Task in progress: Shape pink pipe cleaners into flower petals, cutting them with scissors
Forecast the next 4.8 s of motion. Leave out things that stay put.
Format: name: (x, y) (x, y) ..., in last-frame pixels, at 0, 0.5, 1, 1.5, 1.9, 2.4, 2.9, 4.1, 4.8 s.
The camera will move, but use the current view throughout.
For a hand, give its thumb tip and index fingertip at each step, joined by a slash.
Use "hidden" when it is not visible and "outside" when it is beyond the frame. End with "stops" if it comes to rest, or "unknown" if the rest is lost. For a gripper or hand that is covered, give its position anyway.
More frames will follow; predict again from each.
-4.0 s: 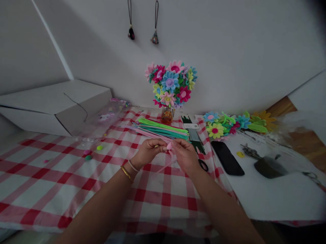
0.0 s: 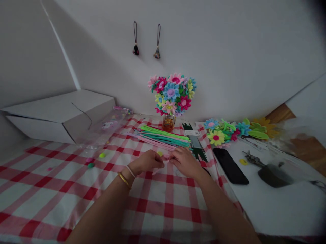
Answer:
left hand: (163, 166)/(162, 168) (167, 162)/(167, 163) (170, 157)/(172, 158) (169, 159)/(170, 160) (170, 161)/(171, 161) (171, 159)/(172, 160) (170, 159)/(172, 159) (166, 155)/(166, 159) (165, 159)/(167, 161)
right hand: (172, 161)/(171, 161) (172, 157)/(172, 159) (173, 154)/(174, 155) (174, 157)/(171, 155) (172, 159)/(172, 157) (172, 156)/(173, 155) (172, 156)/(170, 154) (176, 149)/(174, 148) (171, 158)/(168, 157)

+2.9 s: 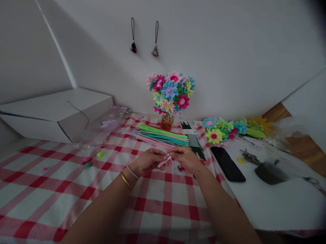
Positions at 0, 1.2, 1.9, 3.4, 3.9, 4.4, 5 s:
short pink pipe cleaner piece: (166, 160) (165, 154) (162, 160) (169, 148) (166, 149) (166, 148) (168, 152)
left hand: (168, 157)/(170, 158) (164, 154)/(164, 157) (164, 158)/(165, 160) (169, 153)/(172, 152) (165, 150)/(167, 147) (168, 151)/(169, 152) (168, 153)/(168, 156)
right hand: (170, 154)/(168, 152) (174, 148)/(172, 146) (169, 156)/(166, 156) (170, 152)/(169, 153) (168, 152)/(167, 150) (169, 152)/(170, 151) (174, 148)/(172, 143)

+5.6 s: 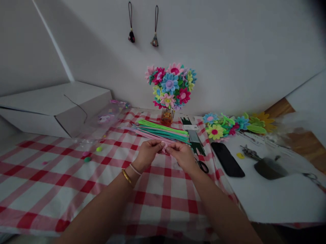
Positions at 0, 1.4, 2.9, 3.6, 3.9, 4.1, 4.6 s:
left hand: (166, 143)/(166, 148) (167, 153)/(166, 157) (167, 150)/(166, 153) (168, 153)/(168, 156) (165, 145)/(165, 150) (165, 146)/(164, 150) (166, 148)/(167, 150)
right hand: (168, 147)/(166, 150) (169, 154)/(166, 156) (168, 150)/(168, 156) (170, 153)/(171, 159) (169, 149)/(168, 152) (170, 151)/(167, 149) (169, 146)/(170, 154)

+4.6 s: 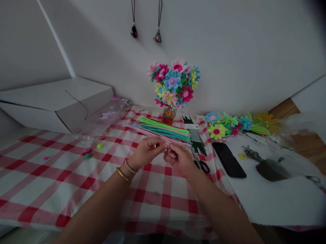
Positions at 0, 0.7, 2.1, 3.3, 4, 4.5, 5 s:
left hand: (168, 146)/(169, 148) (165, 144)/(164, 147) (163, 139)/(162, 145) (167, 143)/(167, 148) (164, 141)/(165, 143) (164, 142)/(163, 146) (166, 144)/(164, 146)
right hand: (171, 144)/(172, 152) (170, 149)/(171, 148) (167, 148)/(165, 146) (171, 146)/(168, 151) (167, 147)/(165, 148) stops

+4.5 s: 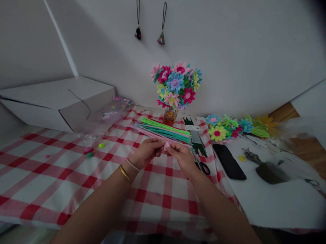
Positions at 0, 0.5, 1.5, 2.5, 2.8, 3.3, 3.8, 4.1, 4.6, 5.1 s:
short pink pipe cleaner piece: (167, 146) (166, 146) (166, 145) (153, 141) (150, 143) (149, 147) hidden hidden hidden hidden
pink pipe cleaner petal: hidden hidden hidden (168, 150) (168, 150) (168, 150) (166, 149) (168, 149) (169, 151) (156, 149)
left hand: (166, 142)/(165, 147) (168, 144)/(166, 147) (167, 144)/(166, 146) (159, 138)/(156, 143) (152, 139)/(151, 143) (148, 142)/(146, 149) (151, 154)/(154, 146) (154, 154)/(156, 152) (155, 153)/(156, 153) (140, 147)/(141, 147)
right hand: (168, 148)/(166, 150) (169, 148)/(167, 148) (171, 146)/(168, 149) (173, 145)/(171, 142) (175, 145)/(172, 143) (174, 148)/(171, 145) (167, 151)/(165, 145) (172, 149)/(169, 147) (171, 153)/(169, 149) (156, 151)/(156, 150)

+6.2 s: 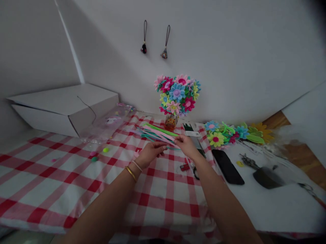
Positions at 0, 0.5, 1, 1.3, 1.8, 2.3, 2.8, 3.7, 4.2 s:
bunch of long pink pipe cleaners: (161, 135) (159, 144) (159, 143) (162, 147) (158, 144) (166, 149) (164, 151) (168, 154) (165, 152)
left hand: (166, 147)/(168, 145) (162, 144)/(163, 145) (163, 146)/(165, 145) (166, 148)/(168, 147) (162, 144)/(163, 143) (170, 151)/(171, 151) (171, 153)/(172, 154) (173, 153)/(175, 155) (171, 149)/(171, 151)
right hand: (174, 141)/(173, 141) (174, 147)/(173, 145) (182, 141)/(181, 140) (175, 146)/(174, 145) (172, 155)/(172, 154) (179, 144)/(177, 142) (176, 151)/(175, 152) (174, 148)/(176, 151) (179, 148)/(180, 150)

